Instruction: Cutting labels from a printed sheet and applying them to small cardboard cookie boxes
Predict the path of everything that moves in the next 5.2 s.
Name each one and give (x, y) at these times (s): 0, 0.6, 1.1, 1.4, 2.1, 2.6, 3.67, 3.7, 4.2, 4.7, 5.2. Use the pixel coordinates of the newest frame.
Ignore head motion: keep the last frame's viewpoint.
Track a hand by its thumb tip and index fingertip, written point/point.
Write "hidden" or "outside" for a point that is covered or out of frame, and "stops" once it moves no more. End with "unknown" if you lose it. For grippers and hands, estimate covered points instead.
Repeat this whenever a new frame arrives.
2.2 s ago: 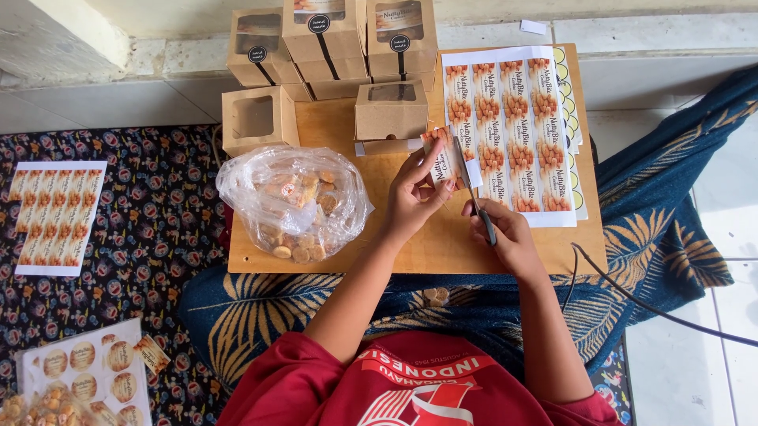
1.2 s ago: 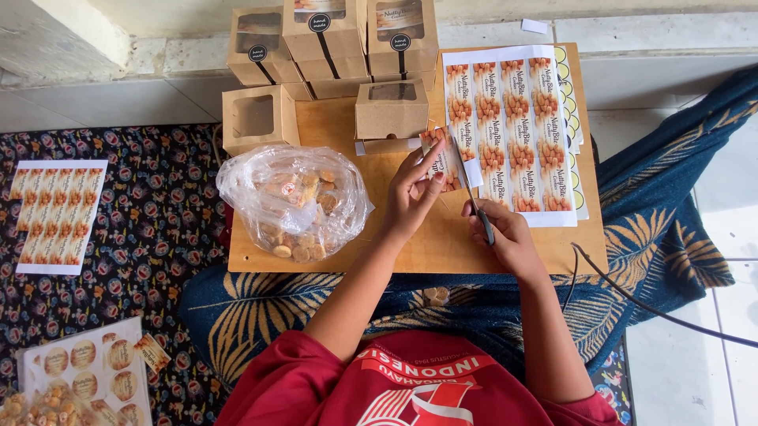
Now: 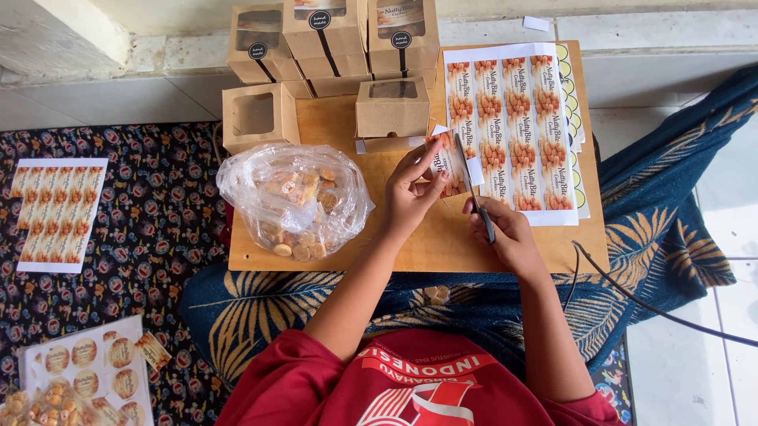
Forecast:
black-handled scissors: (474, 199) (476, 198) (478, 197) (478, 197) (477, 196) (489, 180) hidden hidden (495, 175) stops
small NuttyBite label: (445, 164) (448, 168) (450, 172) (450, 172) (450, 172) (446, 169) (456, 131) (453, 124) (449, 156) (477, 216) (482, 154)
windowed cardboard cookie box: (392, 111) (392, 111) (392, 111) (392, 111) (392, 111) (392, 111) (392, 111) (392, 111) (414, 141) (448, 184) (442, 172)
left hand: (447, 174)/(436, 140) (450, 178)/(442, 143) (455, 181)/(446, 146) (455, 181)/(446, 146) (452, 182)/(444, 146) (441, 173)/(437, 142) (365, 147)/(355, 121) (350, 144)/(333, 116) (378, 156)/(371, 121) (408, 208)/(408, 165) (407, 153)/(405, 123)
right hand: (474, 214)/(464, 210) (474, 212)/(464, 209) (476, 211)/(465, 210) (477, 211)/(466, 210) (477, 209)/(466, 209) (484, 200)/(488, 173) (460, 125)/(456, 126) (461, 116)/(455, 118) (463, 145)/(457, 149) (499, 202)/(492, 208) (517, 139)/(502, 152)

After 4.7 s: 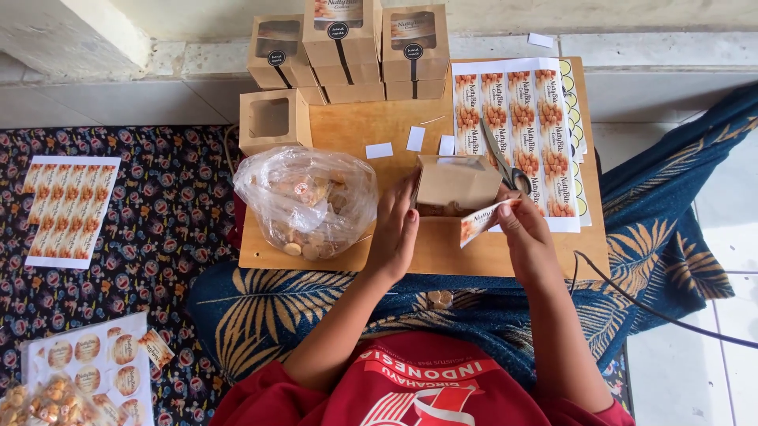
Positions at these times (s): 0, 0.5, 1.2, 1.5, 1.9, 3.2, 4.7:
small NuttyBite label: (484, 220) (491, 160) (440, 177) (441, 175) (447, 170) stops
left hand: (418, 209)/(418, 168) (417, 157)/(416, 128) (416, 161)/(403, 119) (415, 159)/(409, 121) (418, 161)/(413, 121) (418, 161)/(415, 127) (406, 201)/(425, 161)
right hand: (506, 207)/(499, 213) (526, 146)/(511, 159) (450, 167)/(460, 151) (449, 178)/(458, 175) (453, 182)/(449, 172) (489, 147)/(510, 135) (499, 198)/(477, 166)

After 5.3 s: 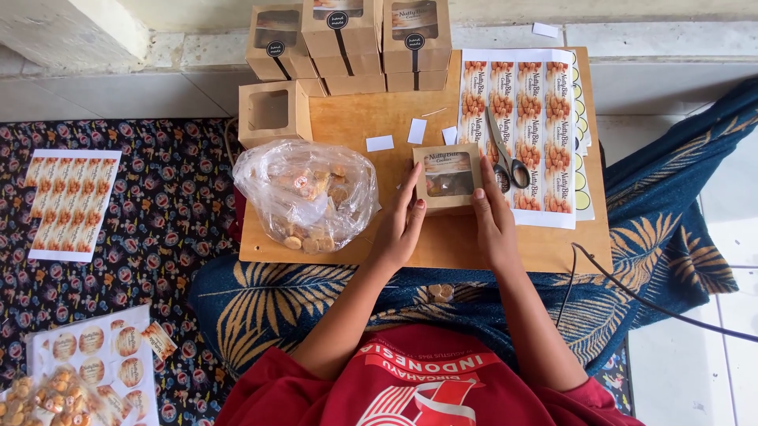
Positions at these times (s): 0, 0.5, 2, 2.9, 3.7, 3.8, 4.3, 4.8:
small NuttyBite label: (447, 160) (439, 158) (424, 152) (417, 148) stops
windowed cardboard cookie box: (448, 179) (440, 174) (427, 167) (420, 163) stops
yellow sheet of black seal stickers: (582, 128) (582, 128) (655, 118) (489, 203) (467, 150) (468, 149) (468, 153) (461, 150)
left hand: (423, 202)/(421, 161) (413, 199)/(411, 159) (422, 199)/(440, 172) (469, 214)/(473, 181) (456, 201)/(454, 180) (456, 202)/(454, 184) (455, 198)/(455, 190) (453, 196)/(455, 189)
right hand: (478, 187)/(483, 153) (462, 192)/(474, 156) (665, 134)/(670, 138) (481, 168)/(485, 158) (460, 191)/(469, 178) (461, 190)/(470, 178) (462, 190)/(469, 183) (464, 188)/(466, 187)

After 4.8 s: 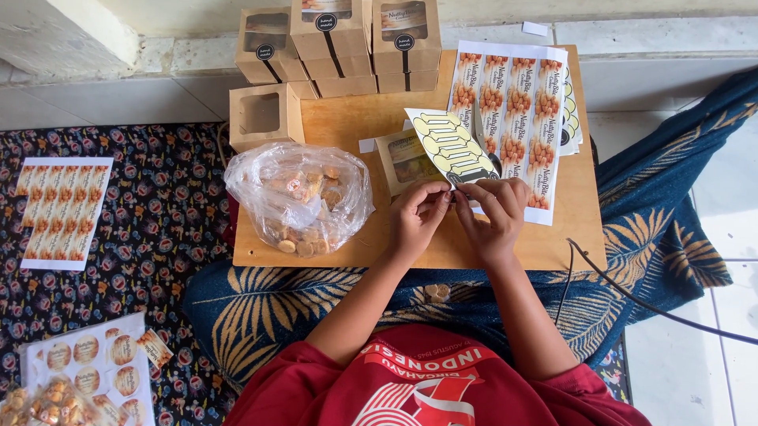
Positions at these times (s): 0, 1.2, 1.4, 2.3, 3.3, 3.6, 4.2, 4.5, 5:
yellow sheet of black seal stickers: (454, 148) (465, 140) (467, 136) (469, 153) (485, 158) (509, 147) (519, 162) stops
black seal sticker: hidden (458, 199) (458, 198) (462, 197) (583, 151) (593, 152) (451, 170) (434, 165) (439, 175)
left hand: (447, 194)/(448, 187) (450, 197)/(452, 185) (450, 196)/(452, 183) (455, 198)/(466, 184) (450, 189)/(455, 164) (479, 202)/(496, 174) (445, 185)/(455, 161) (414, 179)/(423, 164) (424, 189)/(407, 149)
right hand: (457, 185)/(459, 185) (473, 183)/(470, 184) (470, 191)/(468, 182) (482, 178)/(482, 178) (599, 158)/(597, 158) (602, 159)/(602, 165) (454, 168)/(454, 164) (446, 160)/(451, 139) (445, 161)/(450, 164)

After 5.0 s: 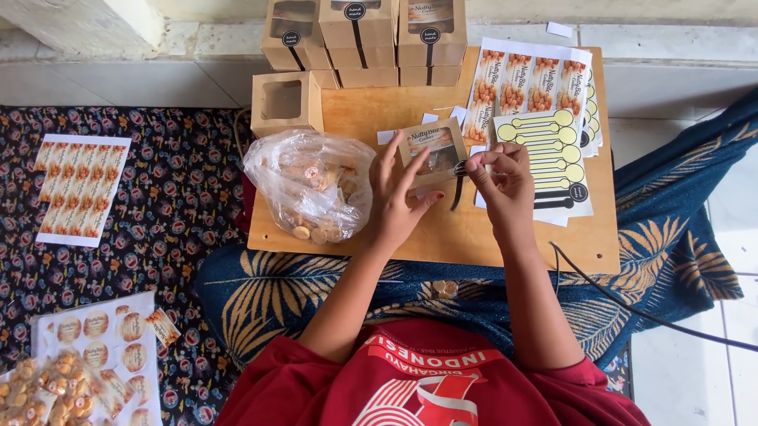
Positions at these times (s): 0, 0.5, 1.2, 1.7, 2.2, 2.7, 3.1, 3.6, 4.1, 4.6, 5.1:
small NuttyBite label: (430, 138) (431, 137) (433, 138) (435, 137) (435, 138) (436, 137) (435, 138) (443, 133) (431, 123) (429, 119) (425, 118)
windowed cardboard cookie box: (434, 153) (434, 152) (434, 153) (436, 153) (436, 153) (437, 152) (436, 154) (443, 150) (435, 140) (432, 137) (428, 136)
black seal sticker: (459, 173) (438, 178) (438, 177) (437, 175) (436, 175) (436, 175) (438, 174) (444, 175) (435, 163) (433, 158) (428, 155)
left hand: (444, 187)/(430, 145) (434, 188)/(428, 143) (436, 187)/(431, 143) (436, 187)/(432, 144) (436, 187)/(435, 150) (437, 187)/(431, 141) (437, 187)/(409, 136) (435, 187)/(423, 144) (434, 173)/(424, 148) (430, 173)/(418, 146) (429, 172)/(414, 140)
right hand: (467, 160)/(471, 163) (440, 168)/(445, 169) (442, 168)/(446, 170) (441, 165)/(443, 168) (435, 166)/(443, 167) (437, 167)/(446, 163) (428, 171)/(462, 134) (456, 164)/(480, 130) (472, 173)/(457, 197) (434, 189)/(437, 185) (438, 183)/(472, 180)

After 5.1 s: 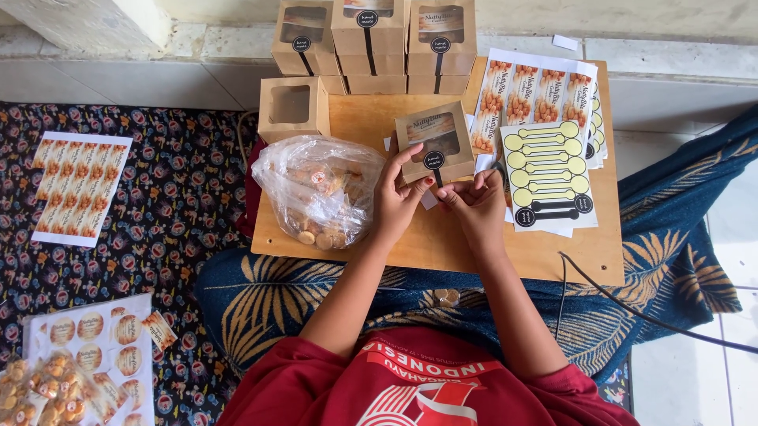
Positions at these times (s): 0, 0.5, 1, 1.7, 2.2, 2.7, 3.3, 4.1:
small NuttyBite label: (431, 125) (434, 128) (437, 128) (437, 128) (439, 129) (446, 134) stops
windowed cardboard cookie box: (434, 143) (437, 145) (439, 146) (440, 147) (442, 148) (448, 152) stops
black seal sticker: (434, 162) (436, 164) (439, 166) (439, 166) (441, 166) (446, 169) stops
left hand: (433, 179)/(420, 147) (436, 178)/(421, 145) (437, 179)/(423, 148) (438, 180)/(424, 149) (439, 180)/(428, 150) (442, 183)/(433, 153) (443, 185)/(435, 153) (440, 181)/(434, 146)
right hand: (443, 190)/(476, 188) (444, 188)/(480, 180) (445, 186)/(482, 178) (445, 187)/(481, 175) (448, 185)/(482, 174) (454, 184)/(487, 174) (452, 183)/(489, 168) (446, 180)/(487, 146)

